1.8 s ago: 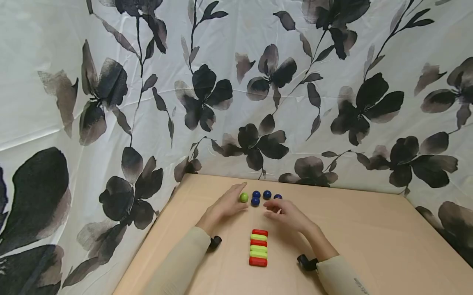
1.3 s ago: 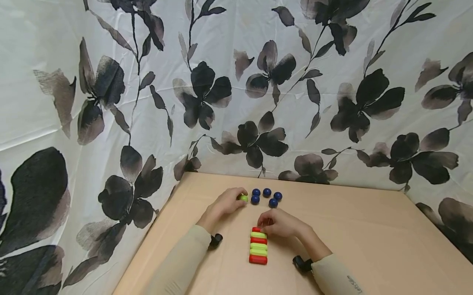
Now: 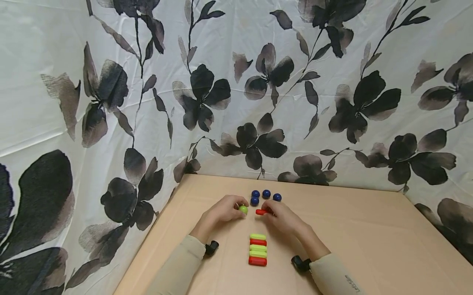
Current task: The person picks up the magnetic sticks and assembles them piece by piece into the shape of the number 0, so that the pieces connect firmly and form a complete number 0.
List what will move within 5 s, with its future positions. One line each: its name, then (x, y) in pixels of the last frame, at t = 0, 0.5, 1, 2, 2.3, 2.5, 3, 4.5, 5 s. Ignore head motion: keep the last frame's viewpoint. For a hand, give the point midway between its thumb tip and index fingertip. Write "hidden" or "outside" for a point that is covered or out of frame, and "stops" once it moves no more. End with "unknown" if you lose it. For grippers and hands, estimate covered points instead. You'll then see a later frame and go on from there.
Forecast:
left hand: (245, 213) (247, 215) (247, 215) (248, 215) (248, 215) (248, 215) (249, 212) (249, 208) (258, 235)
right hand: (261, 215) (257, 214) (254, 216) (270, 203) (269, 207) stops

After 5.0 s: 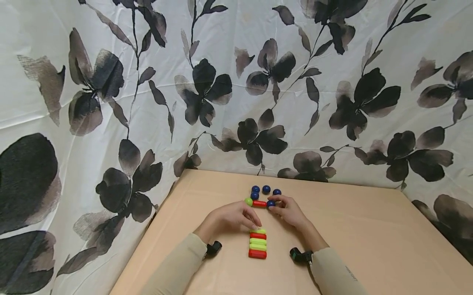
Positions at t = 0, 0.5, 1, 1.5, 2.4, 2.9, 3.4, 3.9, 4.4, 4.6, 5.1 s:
lime green magnetic stick: (259, 230) (260, 232) (257, 228) (256, 225) (253, 221) (251, 216) (249, 215) stops
left hand: (258, 229) (259, 234) (258, 228) (259, 230) (257, 219) (252, 217) (250, 217) (249, 219) (249, 216) stops

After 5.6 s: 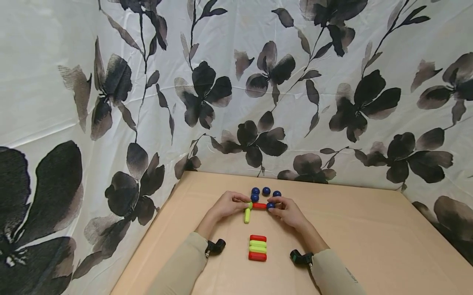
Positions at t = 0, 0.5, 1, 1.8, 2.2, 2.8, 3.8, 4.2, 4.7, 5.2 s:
red magnetic stick: (258, 238) (258, 238) (258, 238) (258, 238) (259, 234) (259, 228) (268, 223) (271, 221) stops
right hand: (268, 206) (272, 202) (258, 224) (254, 236) (255, 233) (256, 231) (259, 232) (264, 220) (269, 217) (268, 216)

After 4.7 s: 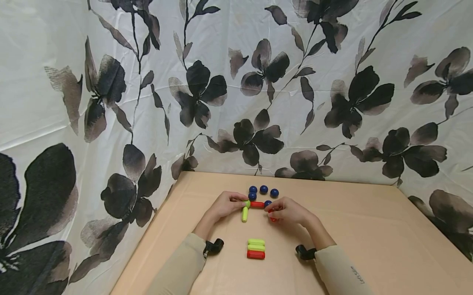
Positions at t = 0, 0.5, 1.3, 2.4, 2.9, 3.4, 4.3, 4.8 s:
right hand: (266, 215) (265, 215) (269, 209) (275, 194) (273, 193) (274, 192) (274, 193) (273, 200)

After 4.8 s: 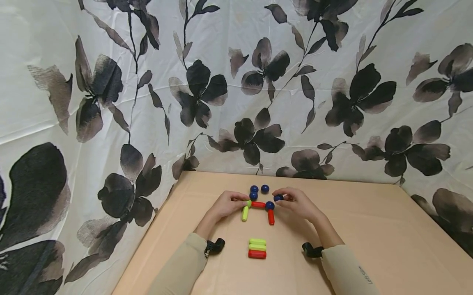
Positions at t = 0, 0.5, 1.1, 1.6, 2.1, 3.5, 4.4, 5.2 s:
blue magnetic ball: (279, 198) (274, 205) (275, 217) (275, 226) stops
left hand: (247, 202) (247, 202) (247, 202) (247, 202) (247, 202) (247, 202) (248, 199) (258, 196)
right hand: (274, 200) (270, 206) (269, 219) (269, 227) (268, 228) (270, 207) stops

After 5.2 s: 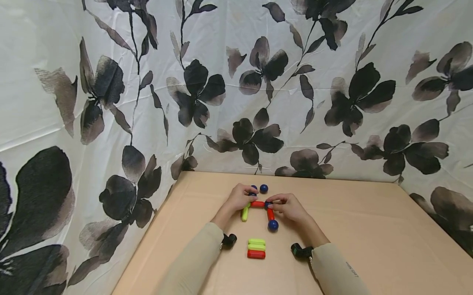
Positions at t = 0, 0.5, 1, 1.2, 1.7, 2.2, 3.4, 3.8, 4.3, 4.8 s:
blue magnetic ball: (253, 195) (252, 194) (250, 193) (250, 192) (248, 195) (246, 203) (242, 222) stops
left hand: (257, 196) (256, 196) (255, 195) (253, 193) (249, 194) (246, 203) (245, 224) stops

